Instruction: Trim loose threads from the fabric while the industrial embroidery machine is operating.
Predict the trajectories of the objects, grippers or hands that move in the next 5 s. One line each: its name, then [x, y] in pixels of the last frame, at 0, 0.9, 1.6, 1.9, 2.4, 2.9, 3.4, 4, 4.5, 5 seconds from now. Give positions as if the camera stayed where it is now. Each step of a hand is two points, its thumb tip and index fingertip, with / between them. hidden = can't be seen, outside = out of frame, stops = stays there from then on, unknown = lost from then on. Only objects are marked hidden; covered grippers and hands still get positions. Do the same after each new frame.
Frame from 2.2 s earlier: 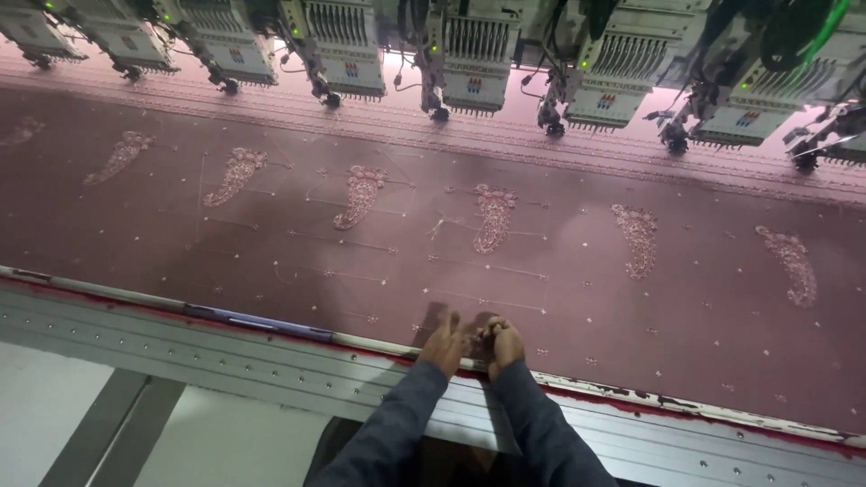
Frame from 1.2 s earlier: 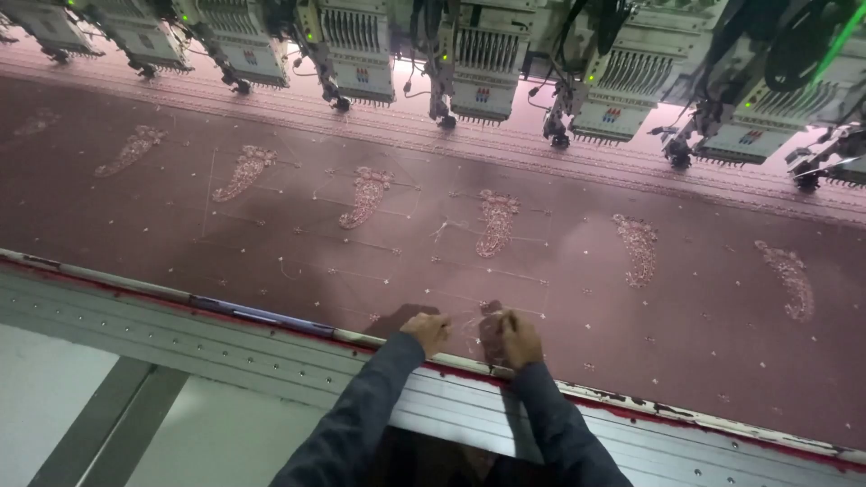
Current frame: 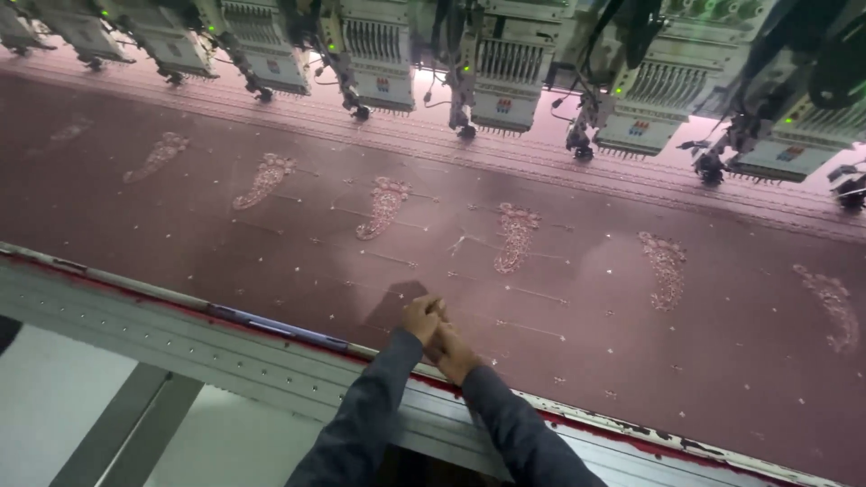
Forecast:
bunch of loose pink threads: [438, 322] [495, 332] [497, 344] [498, 349] [500, 358] [532, 343] [528, 349] [532, 353] [541, 347] [491, 336]
left hand: [443, 303]/[444, 301] [465, 349]/[469, 343] [459, 357]/[463, 341] [452, 345]/[450, 342] [491, 361]/[490, 358] [516, 347]/[517, 340] [524, 356]/[529, 350] [521, 349]/[530, 347] [509, 340]/[501, 331] [479, 339]/[467, 331]
right hand: [425, 342]/[417, 327] [472, 365]/[478, 336] [470, 364]/[472, 331] [467, 361]/[461, 349] [500, 360]/[493, 357] [511, 362]/[529, 345] [521, 363]/[523, 351] [523, 355]/[519, 349] [540, 353]/[525, 354] [481, 325]/[481, 327]

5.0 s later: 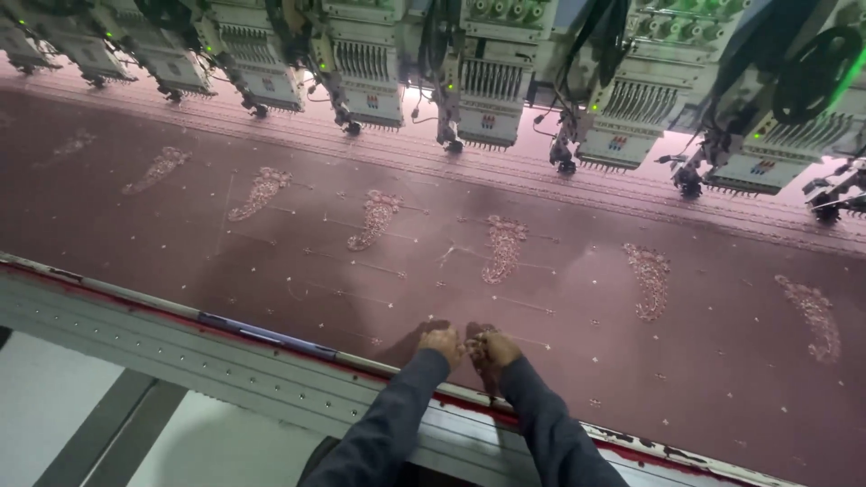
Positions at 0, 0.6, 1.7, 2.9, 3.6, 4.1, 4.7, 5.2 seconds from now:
bunch of loose pink threads: [478, 345] [477, 345] [436, 334] [433, 339] [481, 325] [478, 332] stops
left hand: [464, 348]/[454, 340] [461, 360]/[461, 349] [421, 337]/[416, 340] [438, 294]/[435, 298] [433, 325]/[437, 320] [438, 346]/[439, 343] [440, 352]/[437, 348] [452, 331]/[439, 338]
right hand: [468, 334]/[468, 337] [484, 333]/[485, 333] [435, 323]/[431, 325] [426, 330]/[428, 332] [475, 329]/[469, 335] [474, 329]/[463, 331] [464, 339]/[456, 339] [463, 336]/[455, 338]

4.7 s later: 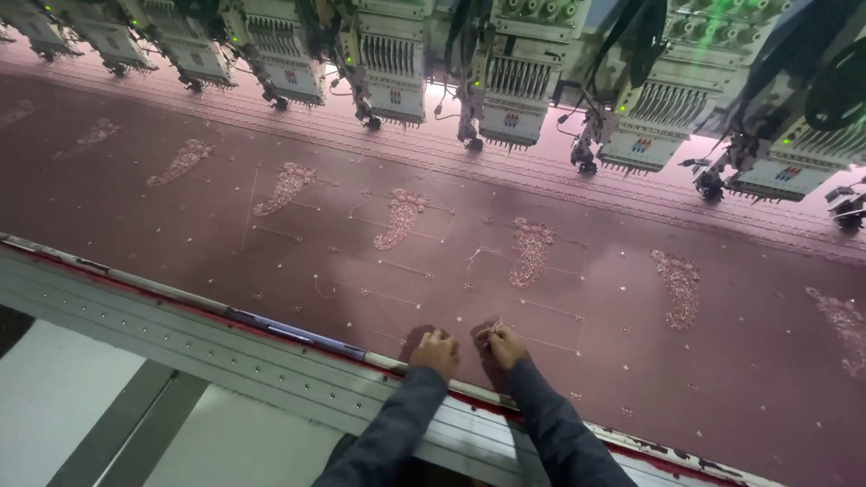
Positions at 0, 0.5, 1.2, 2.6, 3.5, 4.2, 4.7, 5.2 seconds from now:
bunch of loose pink threads: [489, 334] [490, 332] [481, 329] [459, 340] [519, 322] [508, 327] [502, 339] [569, 327]
left hand: [457, 347]/[453, 343] [467, 327]/[453, 334] [445, 334]/[446, 333] [447, 344]/[448, 335] [476, 328]/[471, 314] [479, 316]/[475, 310] [484, 320]/[480, 318] [493, 332]/[501, 338]
right hand: [479, 335]/[471, 335] [480, 332]/[471, 334] [474, 334]/[469, 331] [459, 349]/[452, 347] [503, 343]/[515, 335] [510, 338]/[505, 326] [495, 341]/[495, 334] [568, 322]/[561, 328]

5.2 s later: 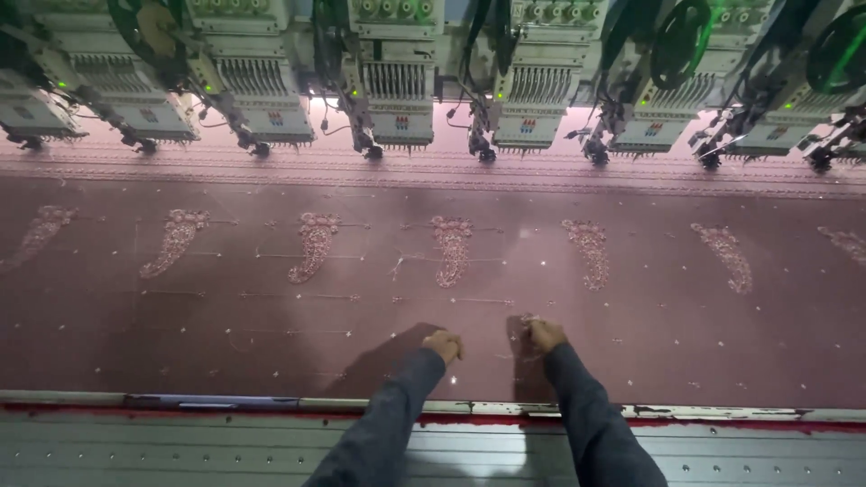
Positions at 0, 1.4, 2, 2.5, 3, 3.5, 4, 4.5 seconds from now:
bunch of loose pink threads: [528, 323] [497, 323] [504, 328] [500, 330] [487, 328] [491, 343] [484, 333] [426, 335]
left hand: [456, 348]/[465, 352] [493, 337]/[495, 343] [497, 346]/[498, 344] [487, 339]/[474, 336] [472, 343]/[471, 338] [475, 356]/[474, 356] [468, 344]/[471, 347] [407, 321]/[411, 318]
right hand: [526, 319]/[521, 325] [500, 317]/[495, 319] [501, 319]/[498, 318] [494, 318]/[494, 322] [492, 317]/[485, 312] [488, 327]/[486, 329] [475, 322]/[480, 325] [416, 346]/[424, 342]

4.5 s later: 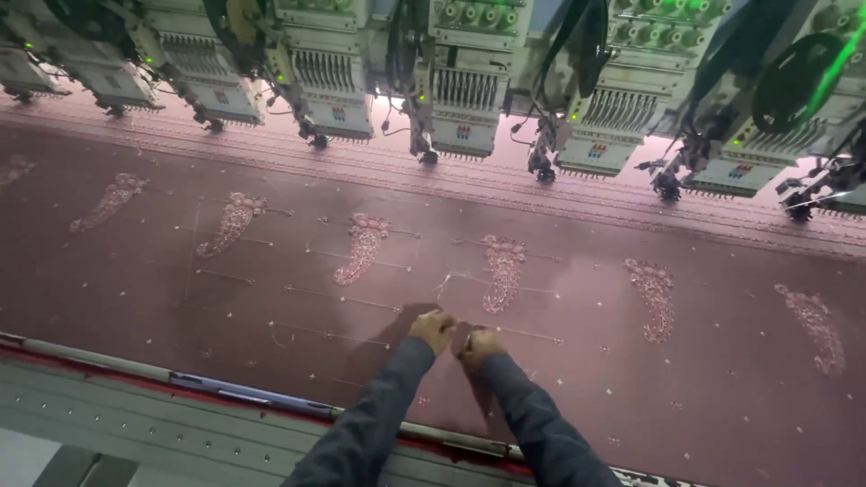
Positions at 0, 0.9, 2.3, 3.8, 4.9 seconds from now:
bunch of loose pink threads: [468, 344] [506, 356] [518, 333] [512, 319] [517, 340]
left hand: [452, 327]/[455, 323] [491, 363]/[504, 350] [515, 332]/[516, 326] [496, 340]/[490, 321] [506, 354]/[500, 348]
right hand: [457, 353]/[465, 350] [497, 358]/[492, 360] [516, 347]/[514, 323] [526, 304]/[516, 306] [522, 328]/[517, 326]

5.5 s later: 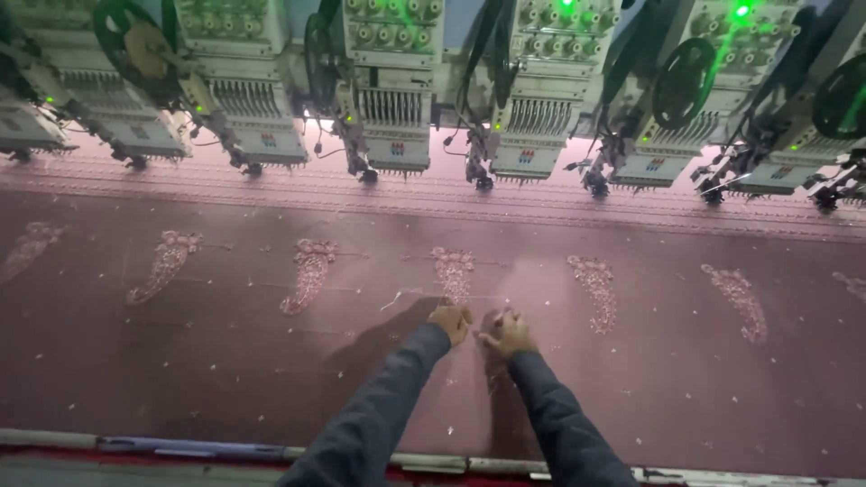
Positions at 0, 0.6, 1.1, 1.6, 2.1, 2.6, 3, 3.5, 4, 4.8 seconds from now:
bunch of loose pink threads: [498, 323] [489, 322] [494, 330] [536, 370] [537, 348] [537, 354] [529, 367] [516, 373] [505, 299] [498, 294]
left hand: [465, 324]/[470, 320] [478, 328]/[483, 317] [478, 329]/[485, 321] [523, 362]/[527, 362] [504, 331]/[501, 328] [529, 340]/[522, 336] [531, 344]/[536, 347] [502, 343]/[502, 341] [468, 297]/[452, 287] [483, 299]/[467, 297]
right hand: [480, 333]/[502, 317] [484, 328]/[490, 309] [493, 338]/[487, 324] [536, 366]/[532, 360] [522, 357]/[533, 356] [524, 353]/[533, 356] [517, 362]/[514, 361] [506, 374]/[498, 375] [491, 312]/[506, 293] [493, 304]/[497, 293]

